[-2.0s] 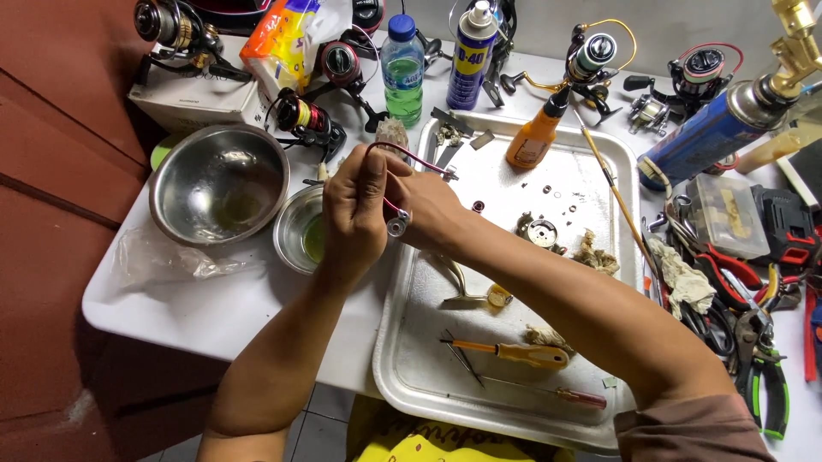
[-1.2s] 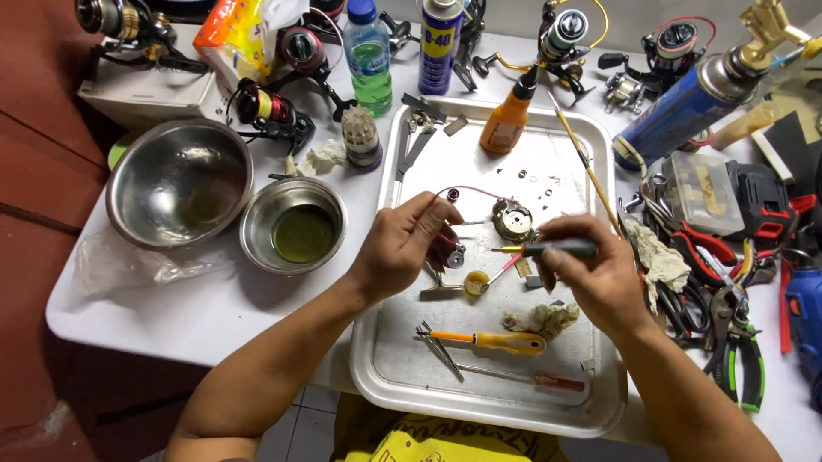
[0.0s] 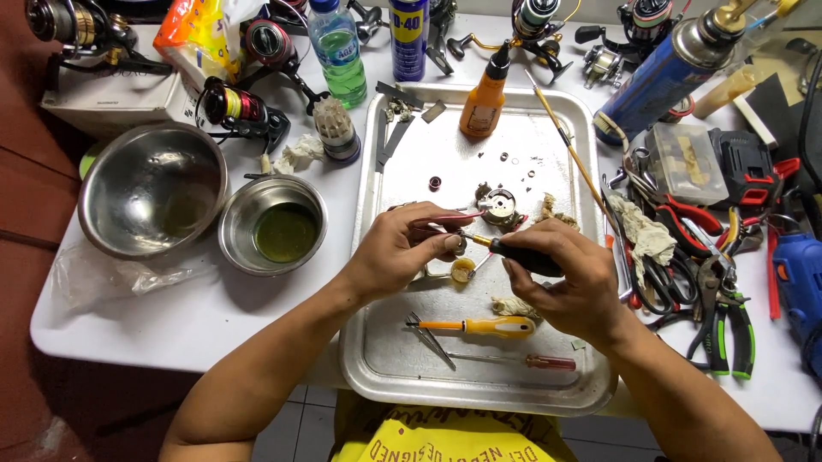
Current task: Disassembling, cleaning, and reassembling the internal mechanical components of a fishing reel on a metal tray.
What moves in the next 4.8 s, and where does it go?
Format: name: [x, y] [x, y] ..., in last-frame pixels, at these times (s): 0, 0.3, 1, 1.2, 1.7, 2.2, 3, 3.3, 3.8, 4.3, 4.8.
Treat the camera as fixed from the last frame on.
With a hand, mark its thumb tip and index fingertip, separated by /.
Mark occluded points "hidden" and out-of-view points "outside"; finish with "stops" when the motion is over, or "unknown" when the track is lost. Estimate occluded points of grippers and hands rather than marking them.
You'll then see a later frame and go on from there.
black and orange screwdriver: [518, 254] [523, 256] [528, 262] [530, 262] [530, 263] [524, 262] [513, 262] [504, 270] [525, 257] [530, 258] [525, 265]
left hand: [458, 238]/[470, 219] [461, 246]/[475, 211] [457, 238]/[481, 214] [460, 250]/[464, 232] [462, 249]/[462, 237] [456, 246]/[461, 237] [457, 241]/[464, 236] [454, 242]/[457, 236] [455, 254]/[469, 250] [450, 237]/[461, 231] [458, 245]/[472, 239]
right hand: [506, 256]/[502, 237] [509, 256]/[505, 239] [515, 260]/[513, 249] [516, 260]/[514, 247] [516, 263]/[515, 251] [512, 262]/[508, 248] [513, 270]/[506, 258] [504, 279]/[489, 268] [527, 250]/[508, 250] [524, 261]/[516, 240] [523, 258]/[512, 251]

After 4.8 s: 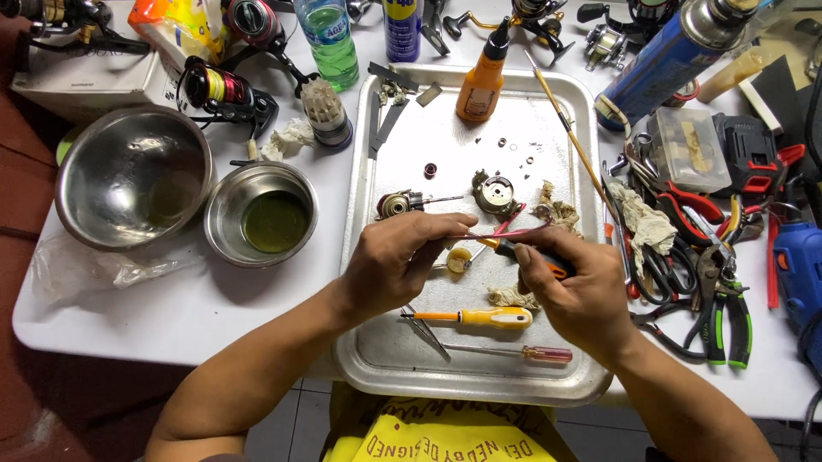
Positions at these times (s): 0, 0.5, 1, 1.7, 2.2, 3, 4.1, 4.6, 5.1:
red reel bail wire with metal arm: [455, 236] [446, 235] [450, 249] [447, 245] [445, 247] stops
black and orange screwdriver: [524, 257] [514, 253] [527, 263] [510, 288] [537, 245] [549, 256] [565, 264] [544, 280] [528, 297]
left hand: [454, 237]/[469, 231] [441, 224]/[451, 221] [450, 234]/[463, 232] [452, 240]/[468, 237] [454, 244]/[470, 245] [460, 254]/[475, 237] [458, 249]/[479, 225] [462, 247]/[474, 240] [463, 244]/[472, 236]
right hand: [522, 249]/[511, 242] [510, 255]/[497, 241] [518, 269]/[516, 239] [487, 281]/[488, 264] [529, 237]/[515, 239] [533, 259]/[525, 240] [550, 269]/[539, 247] [521, 281]/[519, 263] [504, 287]/[493, 276]

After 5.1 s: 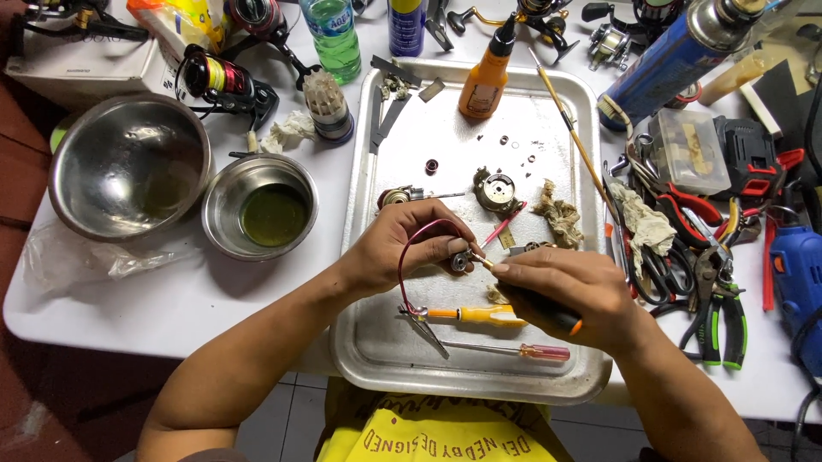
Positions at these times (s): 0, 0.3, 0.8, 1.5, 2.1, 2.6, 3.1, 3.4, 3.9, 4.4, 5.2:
black and orange screwdriver: [529, 295] [509, 300] [524, 301] [552, 273] [546, 276] [516, 297] [532, 293] [504, 300] [508, 302] [530, 304] [539, 296]
left hand: [465, 240]/[473, 233] [460, 232]/[468, 225] [464, 235]/[473, 228] [466, 261]/[480, 254] [462, 247]/[470, 241] [462, 237]/[468, 230] [463, 240]/[469, 235] [460, 229]/[468, 225] [459, 234]/[468, 229] [462, 247]/[472, 241] [464, 263]/[477, 257]
right hand: [506, 284]/[495, 273] [494, 287]/[484, 282] [499, 281]/[491, 272] [513, 280]/[506, 262] [503, 281]/[500, 258] [491, 282]/[483, 271] [495, 284]/[490, 273] [489, 286]/[469, 279] [490, 289]/[476, 281] [499, 290]/[490, 284] [498, 297]/[488, 284]

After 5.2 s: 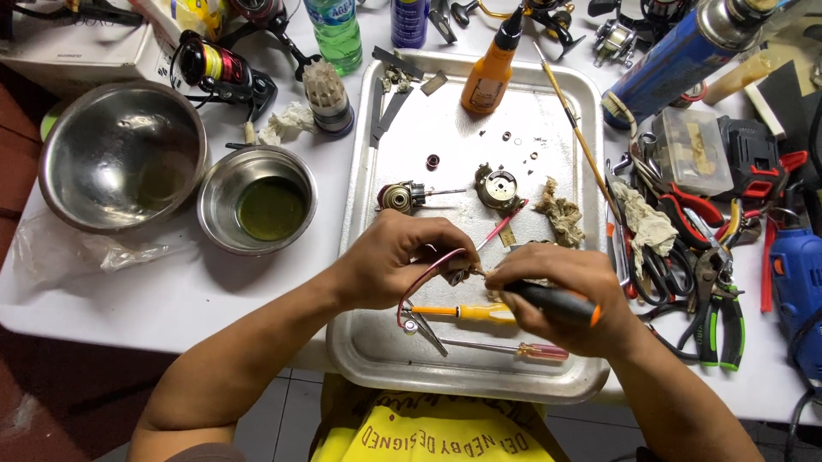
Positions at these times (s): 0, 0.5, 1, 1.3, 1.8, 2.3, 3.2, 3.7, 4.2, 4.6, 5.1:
red reel bail wire with metal arm: [450, 262] [466, 292] [454, 256] [448, 258] [436, 253] [449, 260] stops
black and orange screwdriver: [542, 296] [555, 266] [542, 298] [521, 318] [541, 329] [547, 297] [540, 284] [539, 283] [551, 286] [542, 295] [541, 294]
left hand: [466, 262]/[480, 256] [467, 272]/[491, 271] [471, 253]/[480, 251] [465, 255]/[477, 251] [459, 250]/[470, 246] [467, 255]/[475, 250] stops
right hand: [500, 296]/[491, 283] [530, 262]/[515, 254] [497, 292]/[494, 276] [501, 308]/[481, 299] [507, 319]/[496, 304] [501, 295]/[500, 276] [502, 287]/[497, 270] [500, 287]/[495, 270] [506, 296]/[502, 278] [493, 301]/[491, 285] [495, 299]/[492, 283]

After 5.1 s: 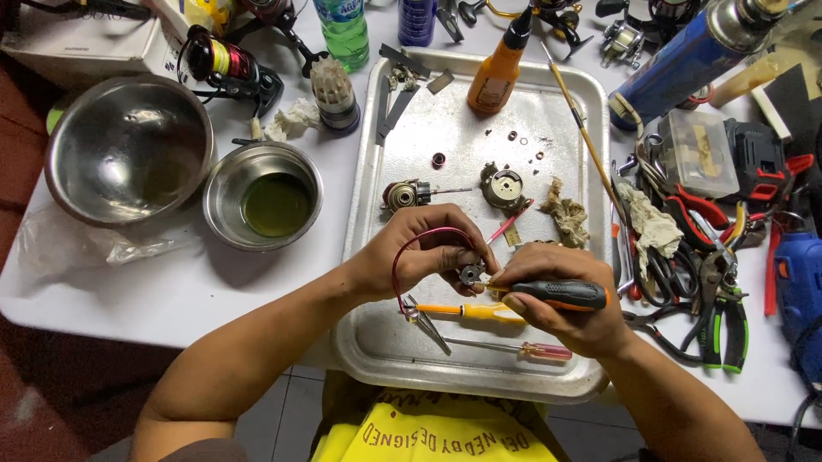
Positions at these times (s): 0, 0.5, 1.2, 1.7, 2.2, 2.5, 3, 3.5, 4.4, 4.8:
black and orange screwdriver: [548, 293] [546, 288] [544, 288] [553, 292] [558, 288] [550, 322] [544, 327] [524, 338] stops
right hand: [502, 297]/[499, 282] [500, 292]/[498, 276] [496, 293]/[495, 275] [510, 297]/[501, 281] [512, 292]/[505, 278] [500, 304]/[500, 295] [498, 300]/[495, 297] [489, 298]/[487, 295] [489, 300]/[483, 294] [485, 290]/[484, 293]

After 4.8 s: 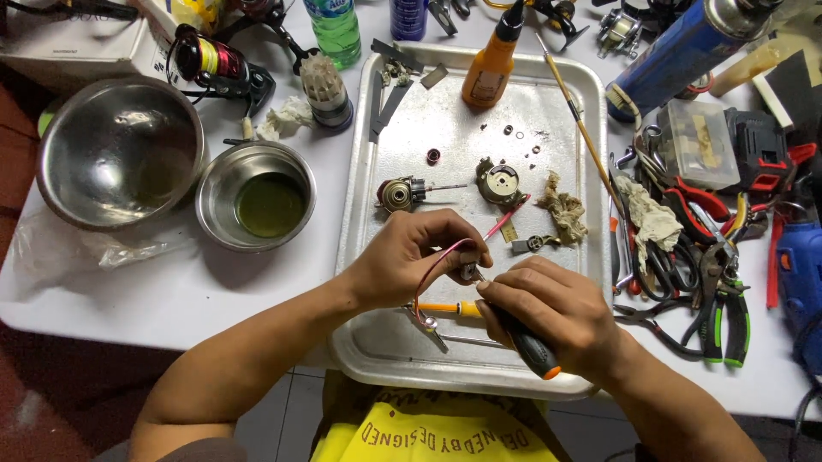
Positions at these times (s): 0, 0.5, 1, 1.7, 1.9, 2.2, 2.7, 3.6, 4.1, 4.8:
black and orange screwdriver: [521, 334] [539, 321] [555, 311] [549, 323] [553, 321] [554, 316] [565, 296] [565, 293] [585, 260] [590, 270]
left hand: [478, 253]/[489, 245] [476, 248]/[487, 243] [476, 249]/[483, 241] [476, 252]/[481, 245] [473, 251]/[478, 244] [475, 252]/[483, 244] [477, 255]/[487, 248] [476, 250]/[486, 243] [471, 253]/[477, 248] [464, 247]/[470, 243]
right hand: [478, 288]/[478, 291] [490, 291]/[488, 285] [503, 284]/[501, 273] [495, 301]/[494, 282] [499, 296]/[498, 279] [497, 299]/[499, 279] [511, 302]/[510, 285] [509, 309]/[519, 286] [536, 263]/[547, 246] [534, 267]/[552, 253]

